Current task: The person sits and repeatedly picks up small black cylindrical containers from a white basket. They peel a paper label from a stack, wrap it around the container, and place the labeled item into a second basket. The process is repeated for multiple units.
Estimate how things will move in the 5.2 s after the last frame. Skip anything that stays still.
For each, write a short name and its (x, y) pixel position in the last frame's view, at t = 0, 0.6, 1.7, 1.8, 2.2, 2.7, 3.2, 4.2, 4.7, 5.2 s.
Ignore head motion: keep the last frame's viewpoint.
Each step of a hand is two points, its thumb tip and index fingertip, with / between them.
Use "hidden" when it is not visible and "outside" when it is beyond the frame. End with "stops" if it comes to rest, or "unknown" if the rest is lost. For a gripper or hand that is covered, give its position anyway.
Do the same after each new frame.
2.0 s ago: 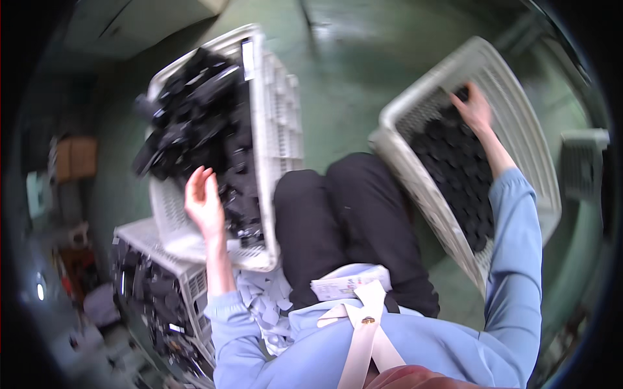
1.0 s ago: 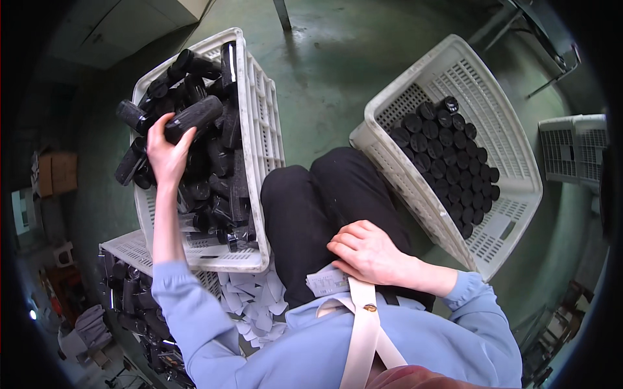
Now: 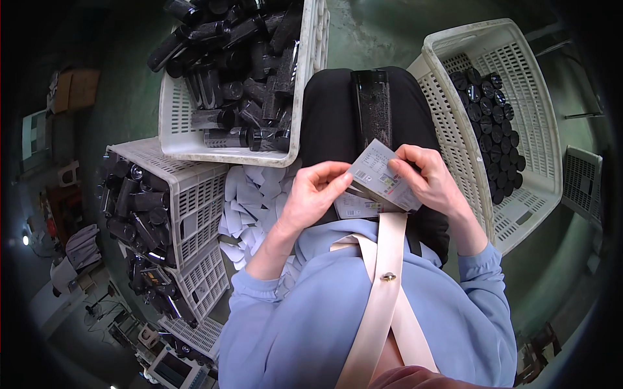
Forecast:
black cylindrical container: (372, 110) (372, 110) (372, 110) (372, 110) (372, 110) (372, 110) (372, 110) (372, 110) (372, 110) (398, 117)
printed paper label: (383, 176) (391, 182) (378, 172) (381, 175) (435, 133) (390, 134) (388, 141) (378, 125) (388, 123) (397, 130)
left hand: (350, 177)/(354, 169) (348, 190)/(354, 184) (376, 184)/(377, 186) (378, 189)/(379, 191) (287, 208)/(287, 208) (357, 167)/(375, 152) (360, 154)/(363, 135) (350, 127)/(334, 103) (356, 121)/(345, 96) (400, 132)/(387, 110)
right hand: (393, 168)/(397, 169) (399, 159)/(393, 155) (387, 189)/(385, 178) (387, 190)/(385, 181) (492, 129)/(478, 123) (379, 198)/(376, 181) (424, 135)/(429, 138) (413, 116)/(420, 128) (417, 114)/(423, 127) (415, 125)/(423, 129)

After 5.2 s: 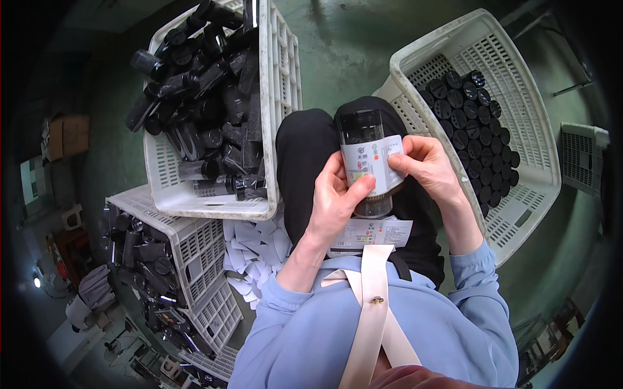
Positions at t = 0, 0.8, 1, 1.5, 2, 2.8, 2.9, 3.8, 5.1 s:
black cylindrical container: (366, 161) (474, 72) (482, 52) (463, 75) hidden hidden hidden (462, 73) (462, 73)
black cylindrical container: (142, 108) (142, 108) (142, 108) (142, 108) (146, 103) (337, 155) (339, 147) stops
printed paper label: (373, 165) (461, 68) (469, 52) hidden hidden hidden hidden hidden hidden
printed paper label: hidden hidden hidden hidden hidden (353, 218) (358, 222) (381, 216) (442, 152)
left hand: (371, 176)/(359, 147) (412, 148)/(404, 99) (310, 93)/(302, 72) (212, 87)/(201, 80) (193, 78)/(187, 58) (325, 133)/(308, 112) (314, 162)/(305, 143) (343, 229)/(347, 228) (229, 244)/(224, 234)
right hand: (389, 160)/(398, 162) (486, 55)/(487, 46) (478, 49)/(491, 42) (462, 75)/(468, 67) (426, 114)/(417, 91) (365, 218)/(358, 199) (373, 205)/(370, 200) (380, 199)/(379, 186) (470, 180)/(467, 174)

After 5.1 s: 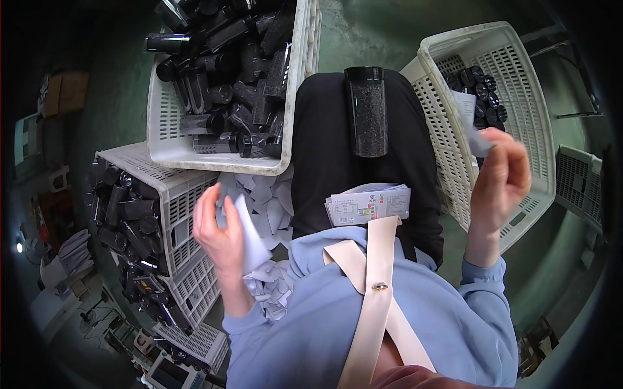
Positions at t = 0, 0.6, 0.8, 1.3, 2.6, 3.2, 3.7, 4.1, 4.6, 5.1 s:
black cylindrical container: (367, 112) (367, 112) (367, 112) (367, 112) (377, 114) (400, 135) (426, 126) (502, 55) (480, 59) (468, 65)
printed paper label: (469, 122) (383, 151) (377, 146) (370, 123) (388, 121) (399, 142) (417, 145) (493, 50) hidden hidden
left hand: (229, 201)/(226, 189) (340, 161)/(353, 156) (336, 148)/(344, 140) (337, 124)/(321, 97) (370, 124)/(358, 105) (385, 141)/(410, 132) (432, 164)/(420, 121) (386, 154)/(385, 130) (384, 158)/(384, 143) (382, 148)/(383, 144)
right hand: (493, 150)/(490, 144) (418, 173)/(430, 135) (420, 139)/(426, 143) (408, 118)/(417, 133) (414, 118)/(420, 132) (421, 139)/(412, 109) (435, 122)/(435, 85) (508, 49)/(523, 53) (478, 58)/(494, 55) (471, 65)/(485, 60)

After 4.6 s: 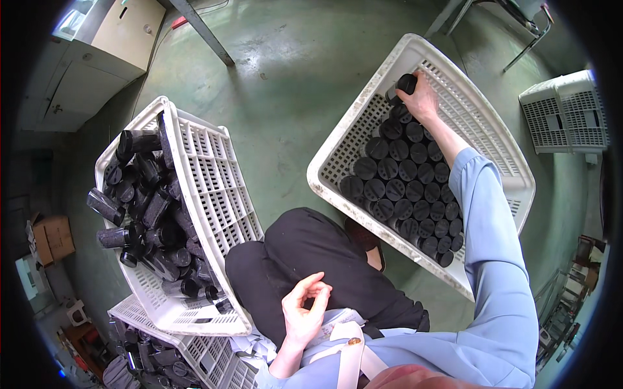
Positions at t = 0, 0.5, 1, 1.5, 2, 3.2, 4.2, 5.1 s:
black cylindrical container: (402, 88) (393, 99) stops
black cylindrical container: (117, 237) (117, 237) (117, 237) (117, 237) (117, 237) (114, 227) (288, 258) (321, 304)
left hand: (326, 290)/(322, 275) (320, 283)/(321, 276) (318, 281)/(320, 274) (319, 280)/(321, 274) (189, 233)/(183, 225) (121, 218)/(100, 234) (305, 270)/(255, 240) (333, 319)/(315, 276)
right hand: (399, 89)/(416, 73) (396, 99)/(409, 82) (416, 102)/(422, 89) (403, 100)/(408, 86) outside (318, 329)/(307, 310) (324, 328)/(316, 314) (332, 288)/(323, 267)

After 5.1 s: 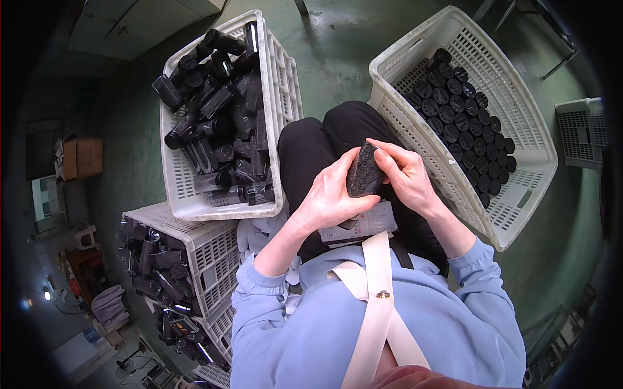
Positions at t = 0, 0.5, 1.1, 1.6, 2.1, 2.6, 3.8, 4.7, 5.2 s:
black cylindrical container: (363, 177) (343, 165) (332, 137) (335, 147) stops
printed paper label: (358, 223) (358, 223) (358, 223) (358, 223) (353, 215) (366, 202) (358, 215) (438, 150) (337, 195)
left hand: (371, 197)/(362, 150) (342, 174)/(361, 146) (349, 155)/(320, 108) (347, 167)/(319, 111) (318, 205)/(320, 192) (335, 219)/(339, 219) (355, 215)/(357, 218) (260, 253)/(261, 252) (328, 219)/(338, 194)
right hand: (378, 155)/(370, 145) (415, 140)/(407, 153) (355, 222)/(356, 193) (352, 229)/(347, 204) (364, 198)/(364, 197) (374, 180)/(373, 177) (371, 219)/(362, 210) (477, 129)/(458, 122) (359, 224)/(358, 218)

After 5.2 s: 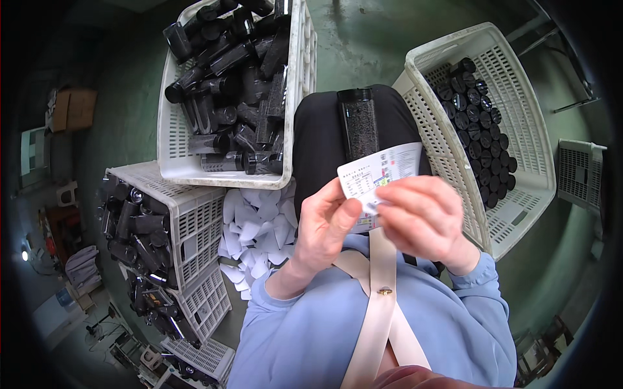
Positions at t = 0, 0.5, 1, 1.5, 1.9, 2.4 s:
printed paper label: (382, 175) (380, 184) (369, 142) (368, 136) (368, 135) (378, 135)
left hand: (356, 199)/(367, 175) (347, 174)/(356, 158) (334, 147)/(321, 125) (335, 143)/(321, 122) (336, 142)/(322, 122) (346, 141)/(332, 115)
right hand: (386, 210)/(391, 203) (412, 165)/(418, 147) (402, 131)/(410, 143) (400, 126)/(407, 138) (399, 125)/(407, 137) (405, 126)/(411, 137)

